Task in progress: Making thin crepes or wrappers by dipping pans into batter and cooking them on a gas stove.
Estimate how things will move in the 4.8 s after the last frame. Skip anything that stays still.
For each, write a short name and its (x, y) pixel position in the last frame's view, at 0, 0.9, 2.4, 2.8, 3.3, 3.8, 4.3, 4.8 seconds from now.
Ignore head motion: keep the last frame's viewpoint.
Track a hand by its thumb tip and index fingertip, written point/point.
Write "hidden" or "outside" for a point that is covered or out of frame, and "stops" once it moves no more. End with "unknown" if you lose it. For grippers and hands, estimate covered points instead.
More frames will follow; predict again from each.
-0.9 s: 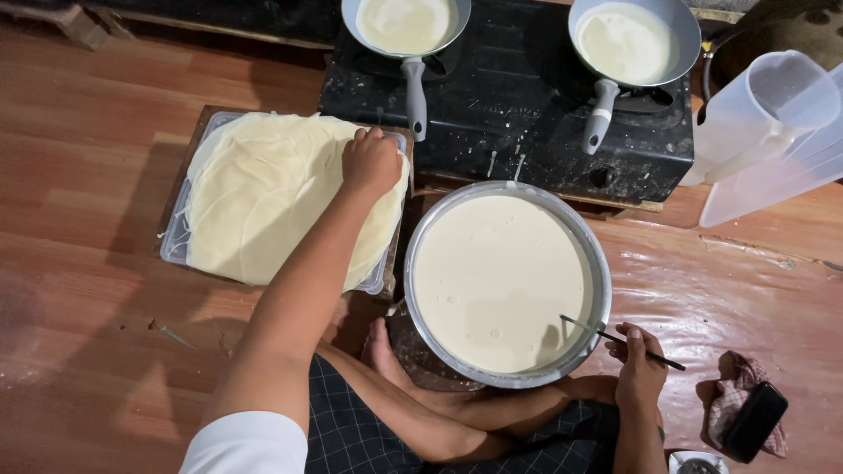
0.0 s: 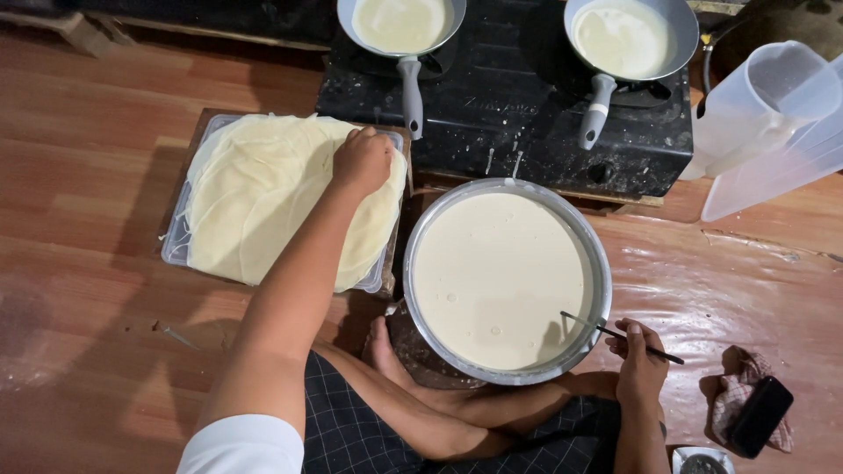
thin black stick: (622, 337) (624, 338) (610, 341) (603, 344) (543, 336) (543, 336) hidden hidden
thin pale crepe: (345, 213) (348, 215) (338, 225) (338, 225) (338, 225) (336, 224) (323, 226) (314, 234)
left hand: (380, 153)/(384, 159) (375, 142)/(386, 144) (354, 331)/(329, 353) (343, 327)/(343, 338) (247, 261)/(254, 251) (299, 191)/(299, 186) (290, 193)/(297, 178) (292, 217)/(292, 222)
right hand: (635, 326)/(623, 323) (637, 327)/(626, 324) (648, 354)/(669, 337) (689, 350)/(683, 352) (626, 324)/(633, 313) (368, 214)/(362, 200) (331, 189)/(318, 177) (317, 201)/(315, 196)

